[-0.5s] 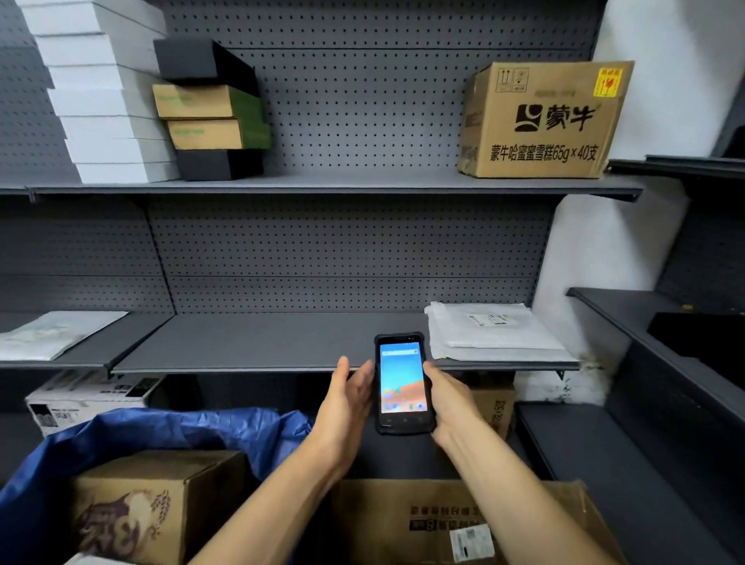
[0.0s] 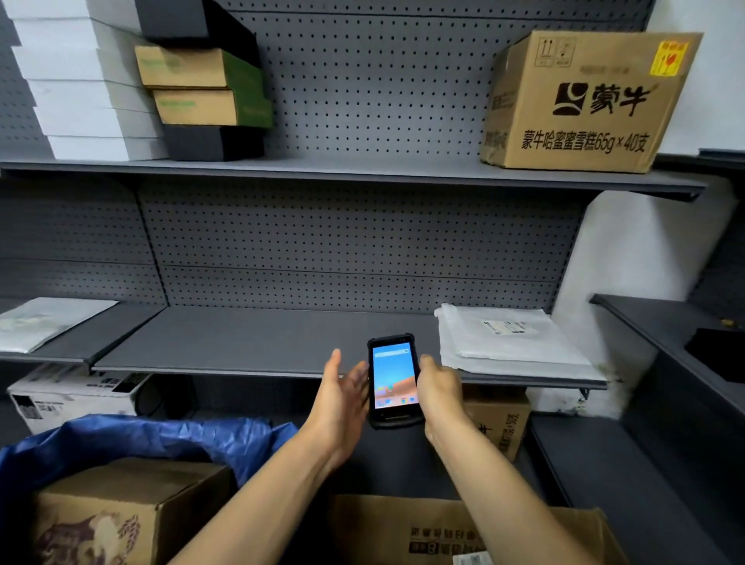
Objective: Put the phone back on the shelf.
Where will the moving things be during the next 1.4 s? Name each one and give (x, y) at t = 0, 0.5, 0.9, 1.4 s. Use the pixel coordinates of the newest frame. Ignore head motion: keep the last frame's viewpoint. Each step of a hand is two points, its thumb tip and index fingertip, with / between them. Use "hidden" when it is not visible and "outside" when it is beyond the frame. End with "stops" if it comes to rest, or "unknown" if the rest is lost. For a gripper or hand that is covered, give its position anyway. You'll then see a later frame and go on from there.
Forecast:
black handheld phone: (395, 380) (385, 351) stops
left hand: (345, 350)/(374, 358) (350, 321)/(366, 337) (353, 317)/(369, 335) (361, 318)/(377, 334)
right hand: (422, 359)/(408, 375) (409, 337)/(398, 348) (404, 327)/(394, 339) (402, 327)/(394, 339)

